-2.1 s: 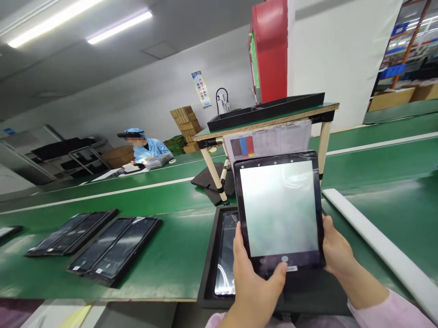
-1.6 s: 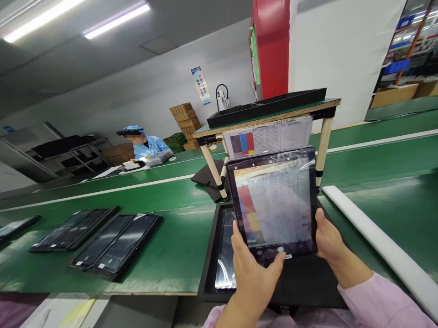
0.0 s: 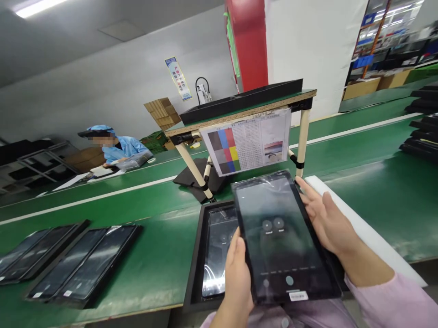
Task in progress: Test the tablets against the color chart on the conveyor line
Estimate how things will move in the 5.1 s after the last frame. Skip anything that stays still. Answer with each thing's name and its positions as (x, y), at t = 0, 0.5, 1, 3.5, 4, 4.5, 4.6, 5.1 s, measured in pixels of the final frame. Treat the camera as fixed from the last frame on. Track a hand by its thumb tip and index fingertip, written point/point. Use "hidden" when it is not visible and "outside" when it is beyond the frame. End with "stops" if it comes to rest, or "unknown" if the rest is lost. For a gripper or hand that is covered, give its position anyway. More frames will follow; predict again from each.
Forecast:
black tablet in plastic film: (282, 239) (280, 228) (264, 235) (264, 235) (264, 235) (264, 235) (264, 235) hidden
black foam tray: (85, 264) (85, 264) (85, 264) (110, 291) (117, 292) (125, 293) (159, 278) (265, 242)
black tablet in plastic film: (68, 262) (68, 262) (68, 262) (81, 294) (83, 289) (86, 283) (123, 262) (232, 241)
black tablet in plastic film: (98, 261) (98, 261) (98, 261) (128, 278) (141, 276) (157, 274) (190, 266) (293, 227)
left hand: (238, 232)/(241, 226) (249, 241)/(247, 225) (217, 248)/(222, 237) outside unknown
right hand: (318, 188)/(292, 178) (292, 210)/(283, 208) (300, 224)/(288, 215) unknown

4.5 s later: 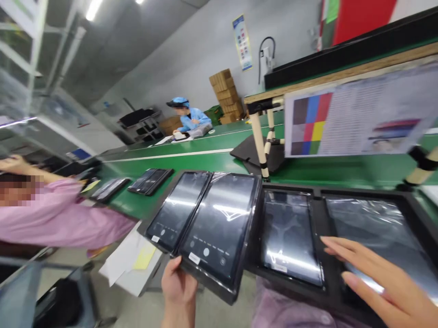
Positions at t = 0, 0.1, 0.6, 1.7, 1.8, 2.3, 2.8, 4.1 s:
black foam tray: (202, 228) (226, 229) (371, 262) (365, 239) (362, 236) (373, 238) (390, 244) (384, 247)
black tablet in plastic film: (179, 210) (201, 206) (321, 241) (333, 226) (332, 224) (337, 227) (353, 232) (342, 233)
black tablet in plastic film: (222, 225) (250, 232) outside (413, 239) (408, 236) (426, 239) outside outside
left hand: (183, 252)/(188, 240) (208, 257)/(211, 246) (373, 306)/(355, 290) (277, 272)/(253, 228) (279, 277)/(255, 228) (269, 264)/(252, 226) (277, 266)/(260, 227) (284, 187)/(288, 183)
right hand: (344, 272)/(322, 239) (357, 259)/(332, 223) outside/(422, 210) outside outside outside outside outside

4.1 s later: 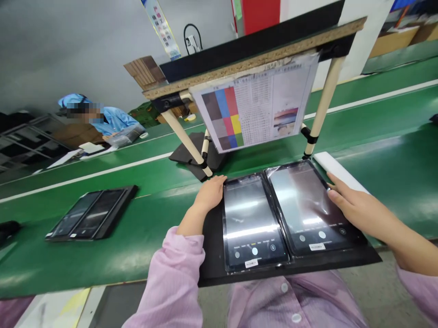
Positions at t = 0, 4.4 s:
left hand: (221, 184)/(226, 179) (256, 240)/(266, 243)

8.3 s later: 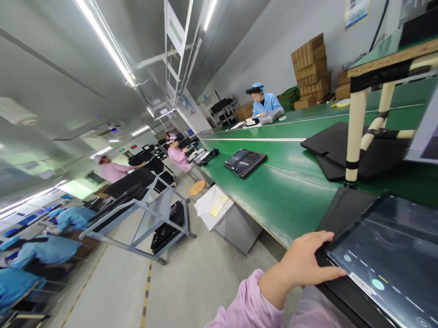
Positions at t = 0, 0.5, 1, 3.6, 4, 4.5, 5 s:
black foam tray: (390, 273) (390, 273) outside (401, 248) (401, 248) (401, 248) outside
black tablet in plastic film: (393, 260) (393, 260) (396, 258) (407, 249) (407, 249) (407, 249) outside
left hand: (355, 279)/(338, 235) (332, 247)/(332, 236) (332, 227)/(324, 219) (328, 232)/(333, 221) (327, 231)/(332, 223) (329, 233)/(331, 222) (384, 221)/(366, 208)

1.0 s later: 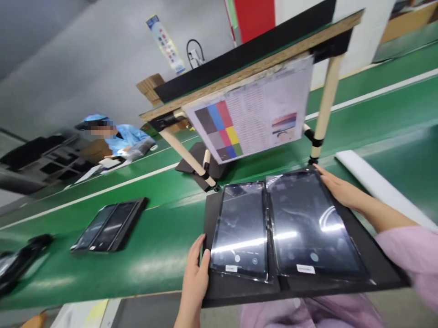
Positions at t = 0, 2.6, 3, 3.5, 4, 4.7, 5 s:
black foam tray: (284, 237) (227, 232) (227, 232) (227, 232) (283, 235) stops
black tablet in plastic film: (241, 230) (231, 229) (231, 229) (231, 229) (249, 227) (314, 211) (314, 211)
left hand: (204, 244)/(204, 235) (204, 251)/(207, 234) (203, 250)/(206, 237) (203, 252)/(206, 237) (218, 218)/(214, 211) (319, 171)/(309, 173) (322, 172)/(311, 174)

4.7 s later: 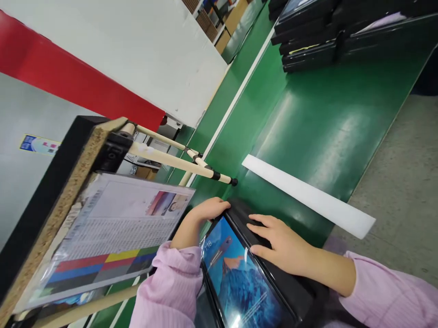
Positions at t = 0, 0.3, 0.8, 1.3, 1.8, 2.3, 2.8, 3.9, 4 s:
black tablet in plastic film: (241, 278) (241, 278) (241, 278) (241, 278) (241, 278) (241, 278) (252, 299) outside outside
left hand: (233, 203)/(226, 214) (235, 203)/(229, 211) (235, 205)/(227, 213) (207, 215)/(206, 211) outside/(231, 307) outside outside/(243, 314) outside outside
right hand: (251, 246)/(245, 226) (253, 243)/(245, 225) (257, 242)/(249, 220) (253, 247)/(251, 224) (261, 297)/(263, 265) (236, 266)/(238, 240) unknown

